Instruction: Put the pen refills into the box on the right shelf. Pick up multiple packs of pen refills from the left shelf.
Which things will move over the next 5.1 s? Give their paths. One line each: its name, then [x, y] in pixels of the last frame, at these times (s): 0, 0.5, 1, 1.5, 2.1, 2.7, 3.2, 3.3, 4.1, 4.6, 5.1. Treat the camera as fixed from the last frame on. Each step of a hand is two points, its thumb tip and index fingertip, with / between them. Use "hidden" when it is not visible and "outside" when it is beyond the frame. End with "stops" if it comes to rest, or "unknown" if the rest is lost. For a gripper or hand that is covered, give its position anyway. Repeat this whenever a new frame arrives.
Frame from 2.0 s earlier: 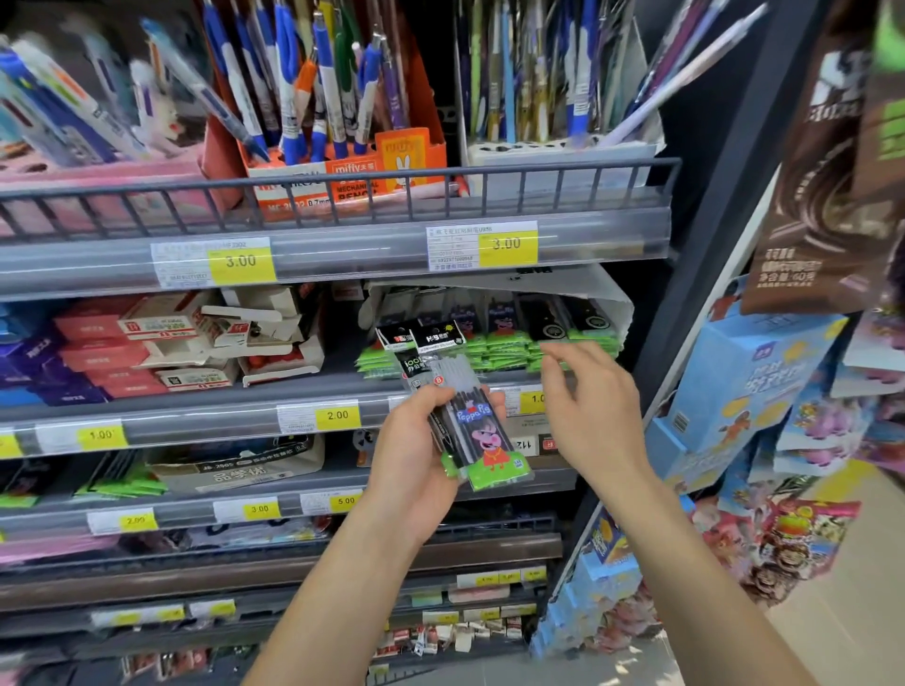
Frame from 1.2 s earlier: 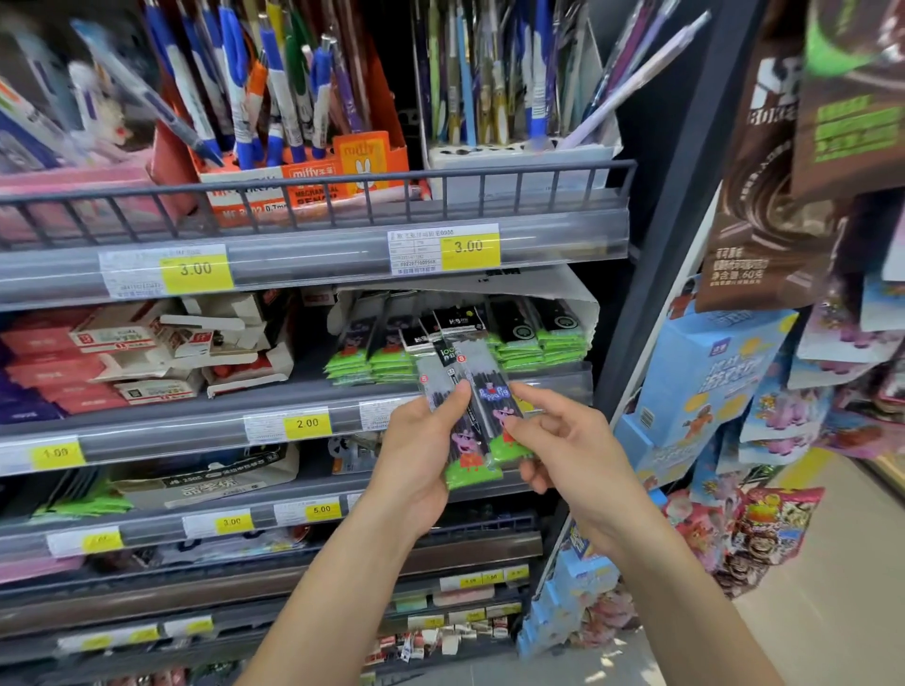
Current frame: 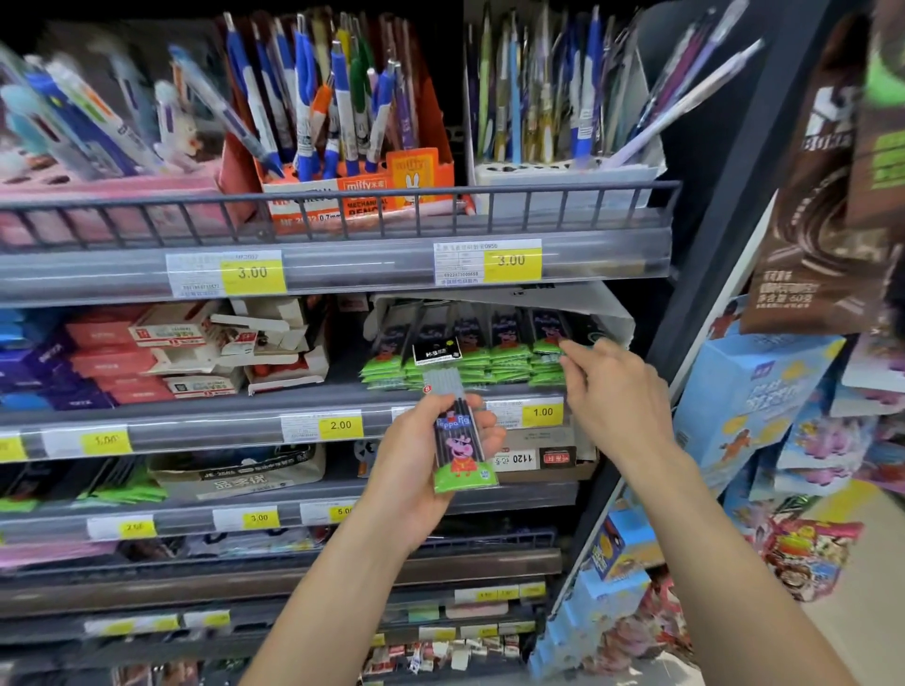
pen refill pack with green end: [452, 417] [524, 397] [591, 352] [591, 336] [591, 336] hidden hidden hidden hidden hidden hidden
left hand: [454, 395]/[487, 406] [524, 388]/[542, 399] [575, 362]/[562, 341] [589, 345]/[578, 328] [487, 385]/[484, 365] outside outside outside outside outside outside
right hand: [565, 355]/[560, 335] [586, 392]/[570, 381] [624, 355]/[625, 358] [627, 392]/[612, 367] [560, 412]/[549, 386] [82, 573]/[75, 553] outside outside outside outside outside

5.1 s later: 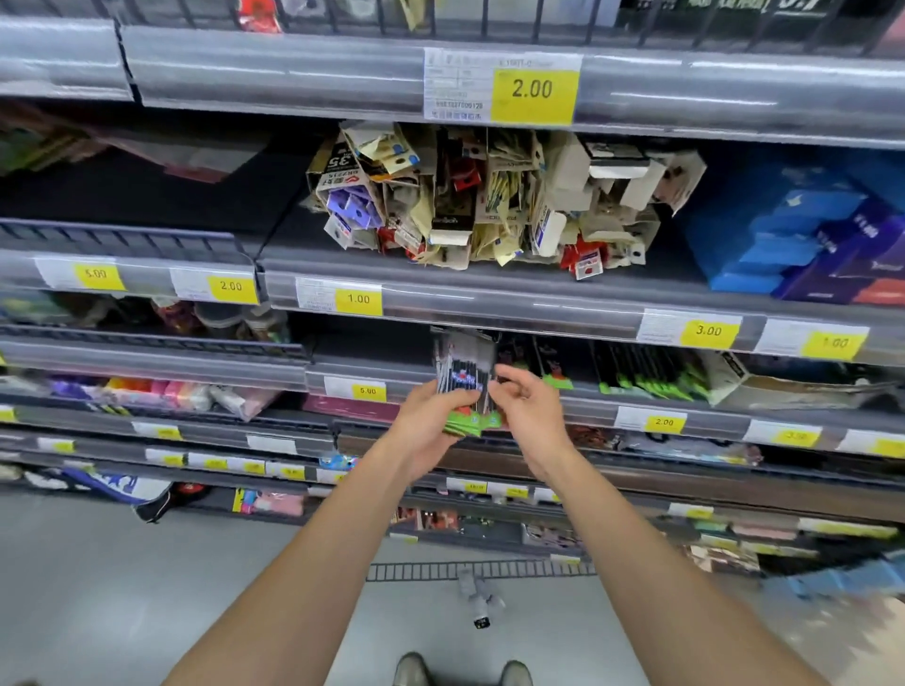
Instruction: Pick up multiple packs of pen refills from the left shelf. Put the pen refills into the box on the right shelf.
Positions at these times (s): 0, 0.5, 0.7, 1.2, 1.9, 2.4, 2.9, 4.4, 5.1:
bunch of pen refill packs: [465, 382] [454, 414] [422, 464] [399, 577] [408, 597] [419, 600] [419, 598] [411, 537] [851, 489]
pen refill pack with black header: [478, 608] [478, 608] [478, 608] [478, 608] [464, 652] [421, 603] hidden hidden hidden
pen refill pack with black header: hidden [491, 610] [491, 610] [491, 610] [491, 610] [491, 610] [477, 591] hidden hidden
left hand: [479, 402]/[482, 389] [475, 456]/[473, 432] [446, 509]/[443, 488] [418, 606]/[416, 594] [419, 615]/[418, 608] [424, 611]/[431, 605] [430, 607]/[431, 604] [451, 581]/[450, 558] outside
right hand: [489, 387]/[491, 371] [478, 437]/[493, 391] [456, 487]/[436, 473] [461, 615]/[451, 616] [446, 647]/[448, 643] [439, 617]/[429, 609] [470, 597]/[476, 582] [459, 587]/[473, 565] outside

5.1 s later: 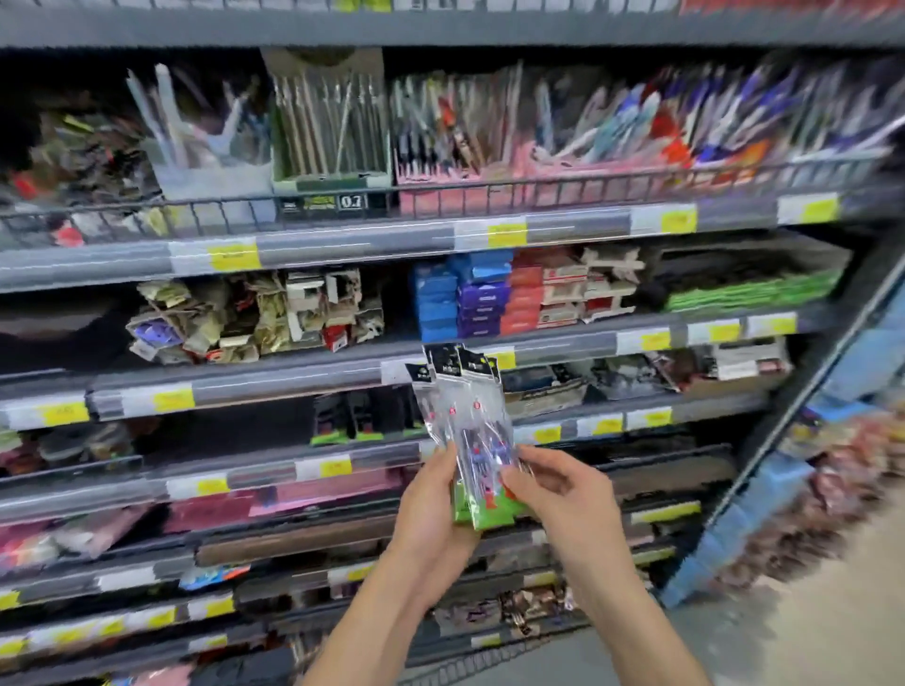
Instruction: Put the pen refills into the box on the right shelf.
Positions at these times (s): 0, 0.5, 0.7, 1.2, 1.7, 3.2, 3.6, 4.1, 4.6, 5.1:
bunch of pen refill packs: [470, 431] [681, 396] [714, 382] [732, 355] [712, 322] [706, 308] [699, 316] [700, 322] [711, 322] [709, 321]
pen refill pack with green end: hidden hidden hidden [779, 365] [751, 319] [758, 301] [758, 281] [729, 279] [717, 280] [703, 281]
left hand: [462, 438]/[501, 437] [684, 408]/[675, 398] [716, 394]/[703, 373] [729, 360]/[700, 350] [716, 323]/[664, 321] [745, 313]/[720, 306] [720, 317]/[704, 309] [721, 326]/[705, 316] [730, 326]/[715, 314] [722, 319]/[709, 319]
right hand: [498, 470]/[508, 453] [742, 439]/[739, 432] [786, 438]/[772, 419] [811, 388]/[802, 381] [788, 346]/[781, 344] [767, 318]/[765, 299] [759, 288]/[763, 279] [734, 288]/[743, 270] [734, 271]/[730, 263] [718, 272]/[710, 276]

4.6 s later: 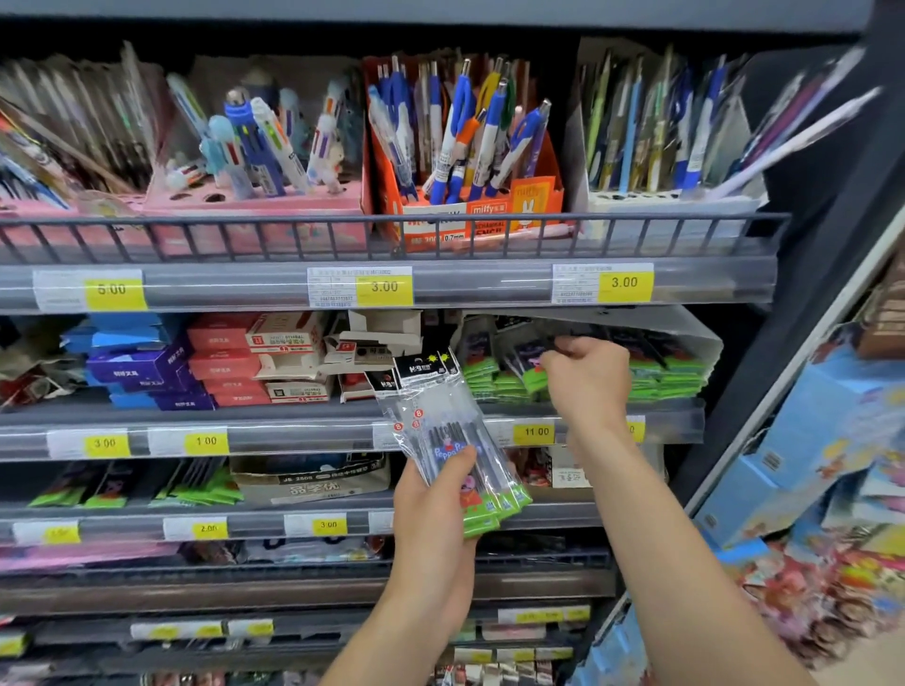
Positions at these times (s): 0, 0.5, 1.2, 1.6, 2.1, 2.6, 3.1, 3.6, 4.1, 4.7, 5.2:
bunch of pen refill packs: [452, 438] [455, 435] [470, 435] [496, 421] [466, 407] [467, 431] [477, 436] [487, 434] [514, 408] [524, 401] [506, 407]
pen refill pack with green end: [532, 362] [513, 361] hidden hidden hidden hidden hidden hidden hidden hidden hidden
pen refill pack with green end: hidden hidden [510, 438] [558, 429] [558, 445] [587, 376] [561, 360] [553, 357] hidden hidden hidden
pen refill pack with green end: hidden hidden hidden hidden hidden hidden hidden hidden [530, 405] [583, 399] [600, 395]
left hand: [474, 450]/[466, 425] [466, 436]/[468, 429] [475, 438]/[484, 425] [529, 447]/[505, 418] [507, 435]/[496, 415] [485, 442]/[466, 418] [491, 441]/[475, 413] [498, 439]/[489, 417] [523, 432]/[530, 406] [554, 419]/[553, 408] [524, 421]/[514, 415]
right hand: [548, 355]/[555, 339] [526, 352]/[530, 354] [512, 470]/[511, 462] [555, 456]/[549, 448] [554, 474]/[576, 448] [596, 386]/[599, 377] [562, 373]/[571, 352] [564, 384]/[553, 365] [566, 433]/[563, 415] [616, 439]/[607, 434] [640, 416]/[624, 418]

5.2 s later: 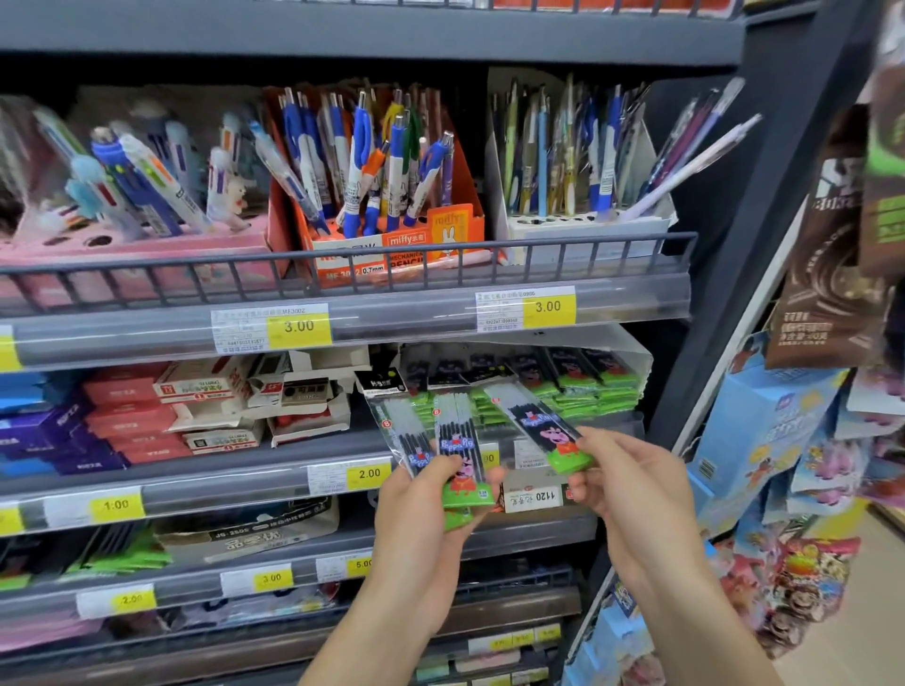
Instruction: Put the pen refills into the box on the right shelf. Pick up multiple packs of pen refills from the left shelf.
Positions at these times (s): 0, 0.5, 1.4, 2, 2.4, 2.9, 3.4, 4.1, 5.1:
bunch of pen refill packs: [441, 441] [461, 441] [503, 421] [594, 403] [581, 380] [581, 380] hidden hidden hidden
pen refill pack with green end: [534, 421] [546, 381] [578, 380] hidden hidden hidden hidden hidden hidden
left hand: [460, 455]/[451, 448] [479, 455]/[471, 450] [520, 425]/[554, 428] [527, 421]/[536, 414] [564, 399]/[544, 371] [525, 405]/[515, 394] [226, 590]/[228, 571] outside outside
right hand: [577, 439]/[562, 441] [553, 393]/[582, 378] [530, 465]/[531, 452] [622, 428]/[612, 411] [612, 379]/[617, 364] [593, 385]/[585, 371] [331, 490]/[318, 484] outside outside

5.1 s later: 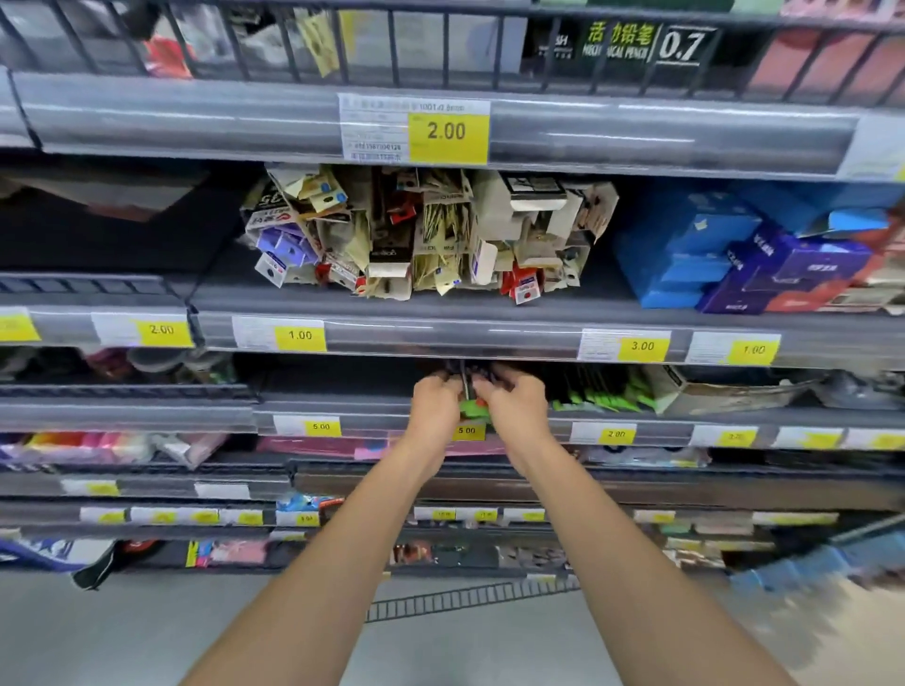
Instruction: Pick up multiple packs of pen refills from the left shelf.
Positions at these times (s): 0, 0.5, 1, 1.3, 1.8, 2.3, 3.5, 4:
bunch of pen refill packs: [470, 393] [483, 405] [497, 417] [489, 431] [488, 433] [507, 440] [508, 426] [495, 421]
pen refill pack with green end: [513, 386] [517, 387] [524, 404] [549, 423] [582, 439] [526, 432] hidden hidden
small pile of pen refill packs: [605, 388] [605, 388] [605, 388] [605, 388] [605, 388] [605, 388] [595, 382] [585, 379]
left hand: [456, 389]/[474, 391] [494, 420]/[491, 415] [508, 435]/[499, 420] [497, 452]/[477, 430] [491, 448]/[471, 418] [517, 447]/[504, 433] [516, 437]/[510, 422] [508, 433]/[502, 420]
right hand: [475, 384]/[482, 371] [507, 415]/[507, 396] [516, 400]/[532, 430] [540, 415]/[563, 450] [579, 435]/[559, 431] [543, 434]/[540, 405] [593, 420]/[596, 416] [605, 416]/[608, 418]

